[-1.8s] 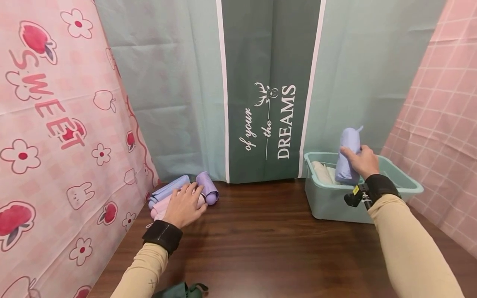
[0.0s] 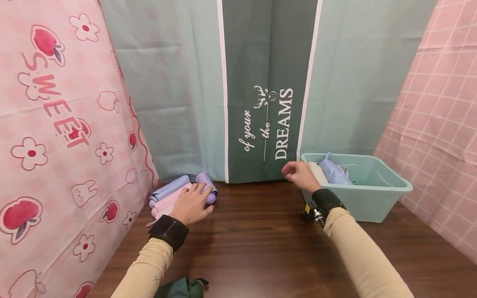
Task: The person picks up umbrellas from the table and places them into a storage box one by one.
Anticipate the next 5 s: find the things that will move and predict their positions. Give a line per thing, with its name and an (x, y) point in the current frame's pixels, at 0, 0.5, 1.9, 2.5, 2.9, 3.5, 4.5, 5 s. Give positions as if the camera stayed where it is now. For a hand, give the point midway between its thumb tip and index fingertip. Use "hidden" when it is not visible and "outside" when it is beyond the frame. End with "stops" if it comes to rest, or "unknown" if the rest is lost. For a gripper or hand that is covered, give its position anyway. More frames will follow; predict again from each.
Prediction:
dark green folded umbrella: (180, 290) (180, 290) (181, 287) (192, 263) (195, 258) (195, 258) (228, 208) (245, 204)
left hand: (215, 199) (211, 240) (199, 288) (211, 244) (210, 233) (208, 241) (226, 195) (241, 190)
right hand: (291, 176) (274, 189) (280, 189) (281, 189) (281, 190) (282, 190) (267, 193) (250, 199)

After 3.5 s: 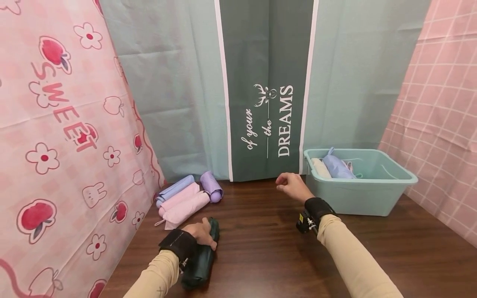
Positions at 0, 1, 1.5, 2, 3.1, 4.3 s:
dark green folded umbrella: (202, 255) (232, 205) (248, 202) (252, 197) (277, 194) (331, 156)
left hand: (214, 238) (230, 193) (244, 188) (245, 184) (230, 203) (224, 209)
right hand: (284, 186) (270, 190) (253, 196) (258, 192) (281, 188) (340, 149)

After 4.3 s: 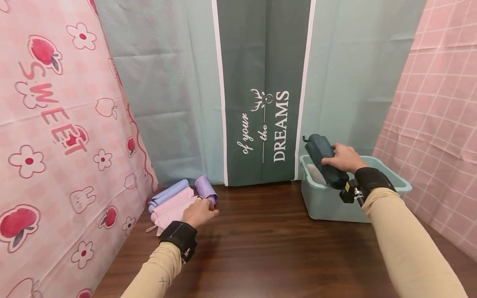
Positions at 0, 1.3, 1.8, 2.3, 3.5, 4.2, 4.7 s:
dark green folded umbrella: (326, 161) (351, 171) hidden hidden (363, 180) stops
left hand: (218, 215) (213, 215) (212, 215) (213, 214) (194, 215) (177, 220) (177, 222)
right hand: (335, 154) (372, 175) unknown

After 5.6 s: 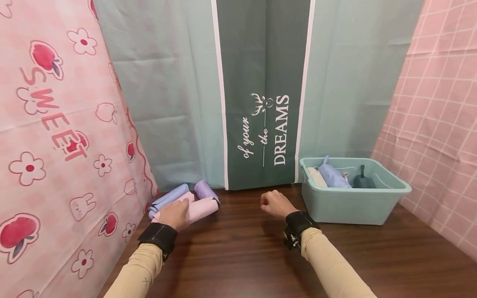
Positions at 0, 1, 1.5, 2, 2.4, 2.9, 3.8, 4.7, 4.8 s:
pale pink folded umbrella with dark trim: (194, 212) (232, 205) (247, 208) (251, 208) (259, 190) (282, 165) (355, 143) (358, 159) (356, 160)
left hand: (189, 215) (224, 208) (244, 209) (248, 209) (244, 187) (233, 183) (232, 186) stops
right hand: (268, 208) (265, 197) (258, 211) (263, 210) (276, 195) (299, 171) (357, 153) (369, 164) (368, 166)

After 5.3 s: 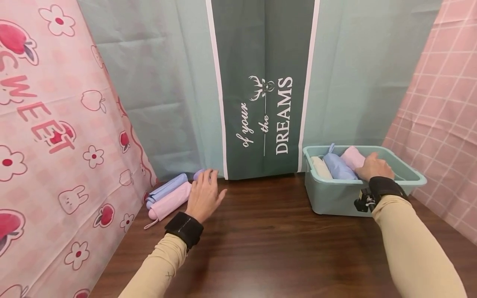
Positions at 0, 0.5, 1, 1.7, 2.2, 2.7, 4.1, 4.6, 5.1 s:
pale pink folded umbrella with dark trim: (357, 161) (358, 163) (360, 165) (367, 170) stops
pink folded umbrella with wrist strap: (170, 201) (170, 201) (170, 201) (170, 201) (172, 199) (173, 199) (177, 201) (180, 193) (213, 188)
left hand: (225, 182) (217, 181) (206, 184) (192, 189) (180, 196) (172, 205) (174, 206) (178, 200) (209, 194)
right hand: (375, 165) (376, 166) (368, 165) (275, 177) (272, 190) (271, 190) (276, 191) (275, 189) (270, 189)

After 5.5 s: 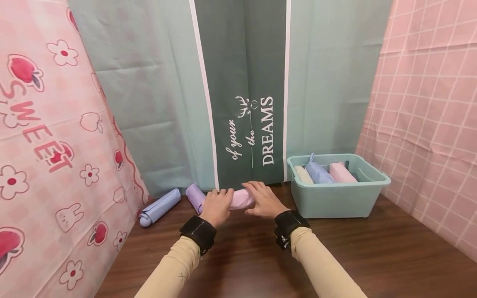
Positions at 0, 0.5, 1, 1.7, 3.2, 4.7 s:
pink folded umbrella with wrist strap: (235, 199) (241, 203) (244, 194) (291, 154) (333, 165) (334, 170)
left hand: (231, 203) (241, 203) (242, 192) (200, 181) (186, 188) (178, 195)
right hand: (249, 200) (252, 203) (259, 197) (306, 165) (345, 171) (263, 179)

